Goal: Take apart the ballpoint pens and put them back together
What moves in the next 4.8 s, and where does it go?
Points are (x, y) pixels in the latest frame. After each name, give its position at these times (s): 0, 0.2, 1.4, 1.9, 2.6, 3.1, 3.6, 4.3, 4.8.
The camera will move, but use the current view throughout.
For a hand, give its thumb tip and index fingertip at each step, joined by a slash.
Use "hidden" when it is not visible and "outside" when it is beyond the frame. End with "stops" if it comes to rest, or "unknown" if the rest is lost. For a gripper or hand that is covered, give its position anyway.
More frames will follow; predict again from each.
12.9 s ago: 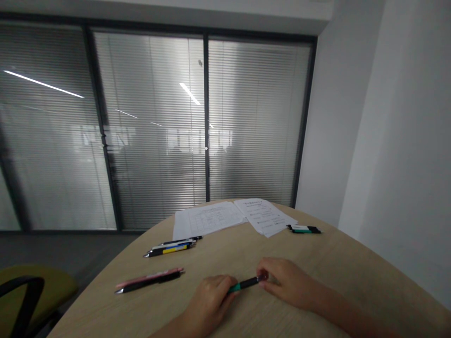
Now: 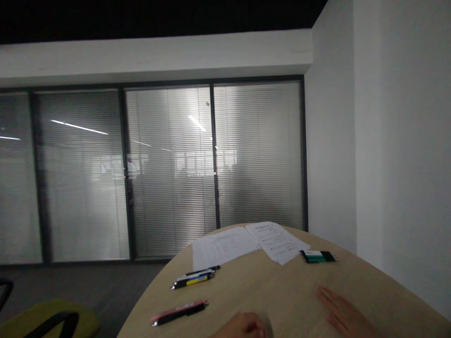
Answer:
yellow and black pen: (194, 281) (194, 281) (194, 281) (198, 284) (195, 285) (203, 261) (261, 297) (277, 309) (277, 312)
left hand: (263, 335)/outside (237, 305)/(241, 312) (192, 285)/(194, 282) (191, 283)/(193, 287) (186, 285)/(191, 284) (198, 268)/(202, 255) (262, 297)/(256, 294) (270, 314)/(265, 307) (263, 321)/(254, 319)
right hand: (325, 317)/(315, 296) (326, 330)/(313, 307) (325, 334)/(314, 312) (325, 333)/(315, 311) (324, 331)/(315, 311) (325, 329)/(314, 310) (312, 327)/(303, 320) (294, 301)/(299, 323) (298, 300)/(303, 323)

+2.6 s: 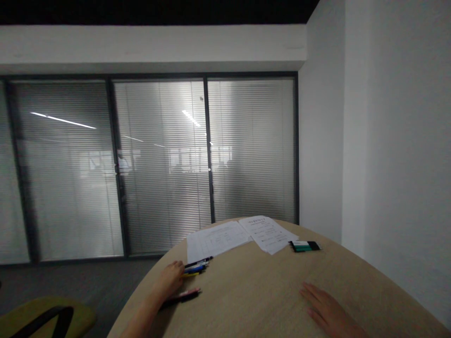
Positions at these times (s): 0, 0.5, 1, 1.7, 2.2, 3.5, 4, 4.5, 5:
yellow and black pen: (189, 275) (196, 253) (248, 282) (263, 292) (264, 294) (268, 295) stops
left hand: (180, 276)/(185, 275) (191, 260)/(196, 248) (251, 283)/(246, 281) (258, 298)/(254, 292) (252, 304)/(244, 303) (248, 290)/(248, 327) stops
right hand: (307, 311)/(300, 294) (307, 309)/(299, 293) (296, 307)/(288, 302) (281, 286)/(284, 304) (284, 284)/(288, 305) (287, 287)/(288, 302) (288, 284)/(292, 306) (285, 287)/(286, 297) (284, 285)/(290, 304)

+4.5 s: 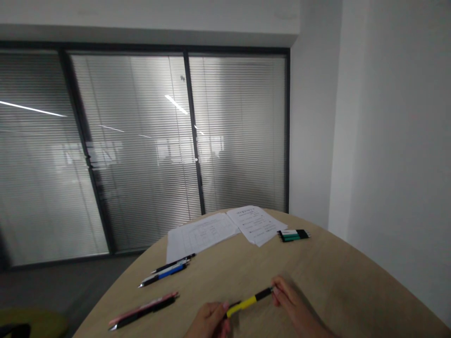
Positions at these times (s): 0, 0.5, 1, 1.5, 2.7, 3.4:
left hand: (228, 295)/(227, 336) (230, 295)/(228, 331) (226, 286)/(221, 324) (227, 289)/(223, 325) (229, 293)/(227, 328) (231, 296)/(229, 329)

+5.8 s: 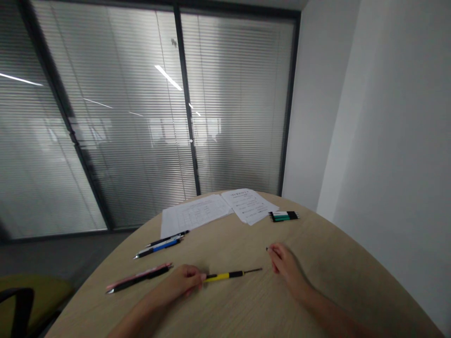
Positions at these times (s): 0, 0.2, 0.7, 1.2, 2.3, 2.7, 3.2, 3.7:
yellow and black pen: (223, 276) (222, 275) (221, 276) (221, 278) (230, 285) (235, 292) stops
thin pen refill: (253, 270) (253, 272) (252, 273) (252, 275) (248, 263) (243, 275) (238, 285) (219, 265)
left hand: (209, 274)/(200, 292) (207, 275)/(199, 291) (205, 277)/(195, 287) (204, 281)/(197, 286) (207, 303)/(209, 300) (215, 309)/(214, 304) (215, 296)/(217, 303) (201, 272)/(200, 279)
right hand: (268, 249)/(268, 253) (270, 258)/(268, 259) (276, 259)/(273, 261) (262, 278)/(257, 276) (266, 260)/(263, 264) (262, 269)/(259, 273) (259, 275)/(256, 280) (266, 262)/(262, 264)

